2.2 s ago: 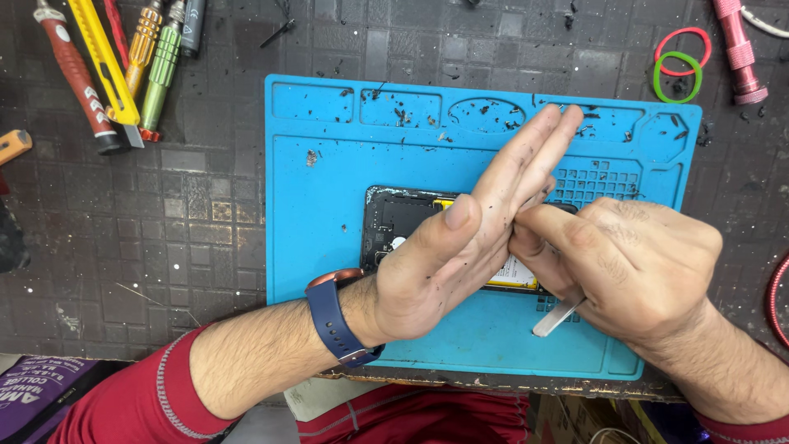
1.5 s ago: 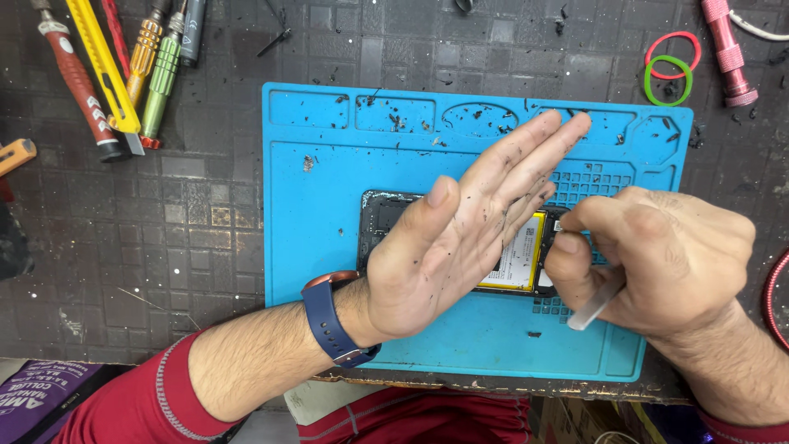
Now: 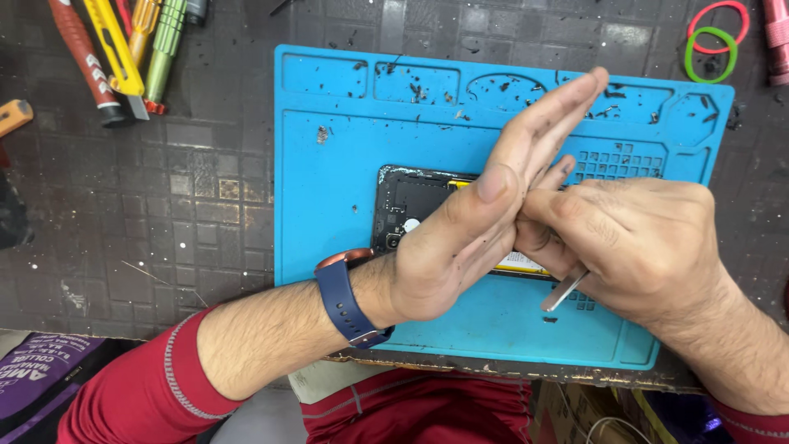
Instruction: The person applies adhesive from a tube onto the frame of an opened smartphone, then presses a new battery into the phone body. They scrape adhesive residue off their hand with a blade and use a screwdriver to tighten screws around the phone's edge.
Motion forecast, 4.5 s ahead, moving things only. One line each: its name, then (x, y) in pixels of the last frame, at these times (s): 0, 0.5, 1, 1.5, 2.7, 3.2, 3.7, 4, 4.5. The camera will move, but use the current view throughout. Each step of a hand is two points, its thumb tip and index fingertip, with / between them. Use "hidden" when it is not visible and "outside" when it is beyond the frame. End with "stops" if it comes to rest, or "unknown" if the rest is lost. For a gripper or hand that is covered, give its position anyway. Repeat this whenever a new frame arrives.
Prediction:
metal tweezers: (567, 286) (573, 292) (649, 274) (663, 237) (713, 78) (743, 58) outside hidden hidden
pink metal precision screwdriver: (777, 25) (777, 25) (777, 25) (777, 25) (777, 25) (777, 25) (777, 25) outside outside
left hand: (488, 177)/(567, 92) (480, 154)/(565, 89) (450, 111)/(592, 110) (510, 135)/(559, 168) (541, 232)/(533, 192) (527, 251)/(526, 195) (499, 283)/(540, 195) (502, 290)/(536, 202) (496, 285)/(537, 217)
right hand: (515, 231)/(531, 203) (536, 208)/(559, 205) (593, 205)/(637, 178) (631, 201)/(674, 181) (705, 117)/(726, 90) (734, 120)/(737, 99) outside (777, 64)/outside (773, 61)/outside

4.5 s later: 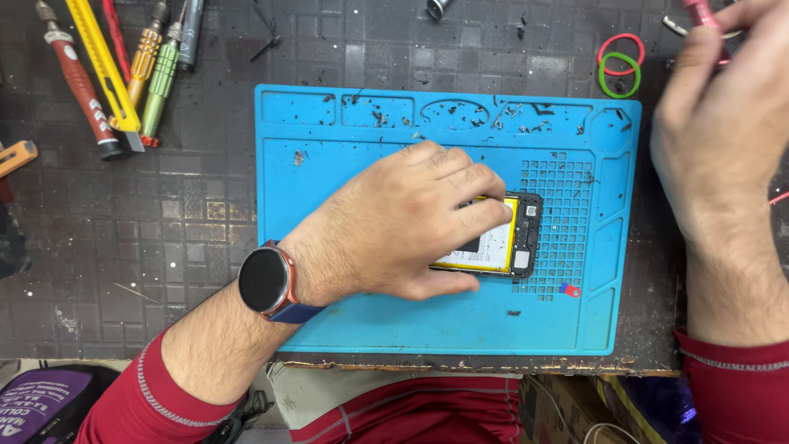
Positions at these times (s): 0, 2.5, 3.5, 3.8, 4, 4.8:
pink metal precision screwdriver: (701, 15) (626, 112) (622, 100) (659, 93) (712, 76) (588, 107)
right hand: (680, 81)/(699, 69) (613, 131)/(649, 111) (602, 108)/(632, 99) (641, 116)/(666, 95) (709, 117)/(691, 81) (547, 142)/(611, 43)

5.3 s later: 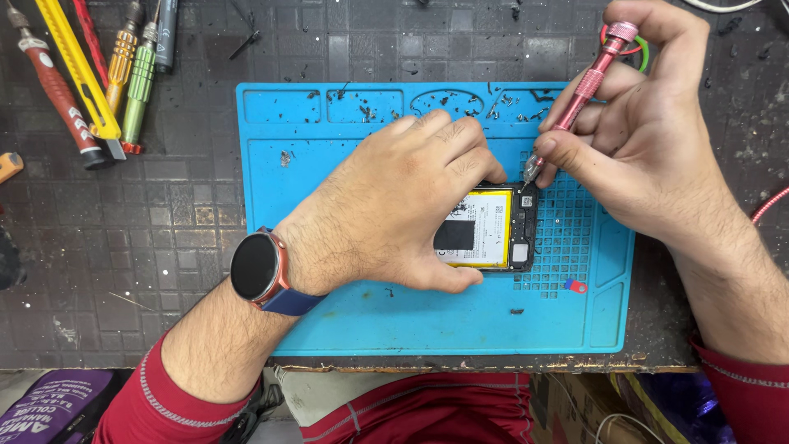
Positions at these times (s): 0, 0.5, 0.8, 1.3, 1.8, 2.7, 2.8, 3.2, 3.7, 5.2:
pink metal precision screwdriver: (581, 97) (585, 147) (578, 196) (583, 196) (582, 195) (583, 196) (579, 192) (580, 189) (576, 189) (647, 69)
right hand: (546, 136)/(611, 23) (532, 178)/(604, 114) (575, 202)/(617, 186) (558, 214)/(640, 195) (567, 215)/(650, 195) (571, 208)/(643, 192) (571, 202)/(642, 185) (576, 188)/(638, 178) (557, 200)/(635, 188) (630, 72)/(637, 56)

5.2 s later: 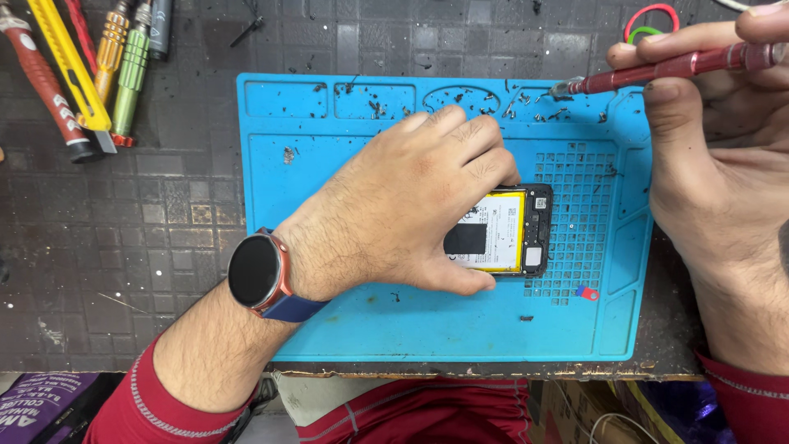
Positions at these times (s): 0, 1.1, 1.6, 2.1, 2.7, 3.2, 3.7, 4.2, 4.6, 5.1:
pink metal precision screwdriver: (672, 69) (603, 131) (603, 137) (607, 137) (605, 139) (614, 139) (610, 139) (632, 154) (622, 235) (601, 236)
right hand: (654, 73)/(662, 56) (591, 123)/(657, 54) (588, 124)/(650, 59) (603, 108)/(656, 58) (595, 114)/(655, 63) (606, 116)/(666, 63) (602, 121)/(665, 67) (610, 156)/(694, 93) (599, 238)/(662, 206) (584, 267)/(664, 245)

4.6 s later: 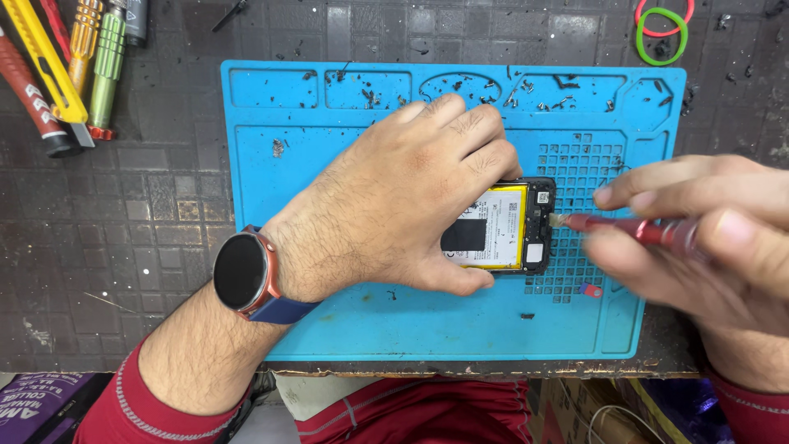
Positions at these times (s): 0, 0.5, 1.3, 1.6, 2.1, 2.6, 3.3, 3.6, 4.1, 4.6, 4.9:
pink metal precision screwdriver: (629, 229) (608, 232) (608, 214) (606, 225) (604, 222) (606, 225) (596, 220) (602, 202) (597, 200) (600, 191) (606, 190)
left hand: (478, 277)/(495, 170) (471, 271)/(485, 169) (474, 273)/(484, 170) (505, 257)/(488, 172) (504, 263)/(505, 201) (503, 260)/(499, 207) stops
right hand: (605, 232)/(673, 201) (589, 264)/(675, 242) (609, 208)/(673, 213) (611, 232)/(671, 237) (599, 214)/(657, 227) (585, 245)/(649, 231) (599, 219)/(652, 227) (596, 215)/(656, 203) (600, 204)/(651, 209) (612, 194)/(657, 169) (601, 195)/(664, 174)

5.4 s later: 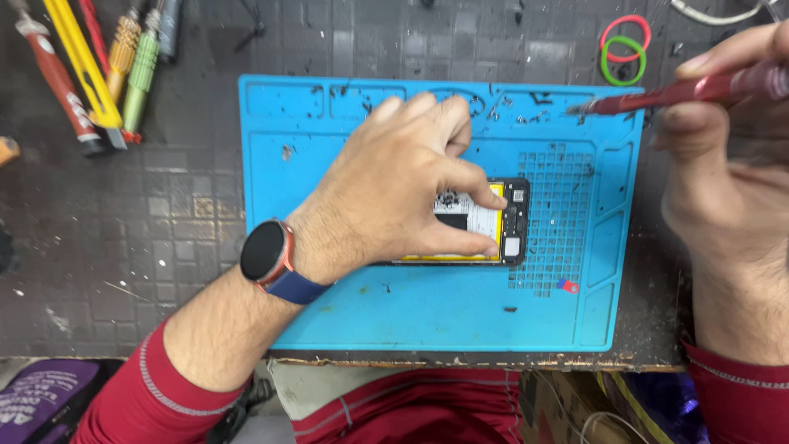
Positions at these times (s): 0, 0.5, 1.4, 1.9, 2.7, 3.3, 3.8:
pink metal precision screwdriver: (678, 94) (660, 82) (669, 89) (639, 157) (564, 189) stops
right hand: (667, 123)/(739, 68) (672, 123)/(721, 60) (692, 133)/(723, 79) (676, 156)/(667, 100) (555, 218)/(566, 135) (551, 224)/(564, 137) (552, 223)/(571, 138)

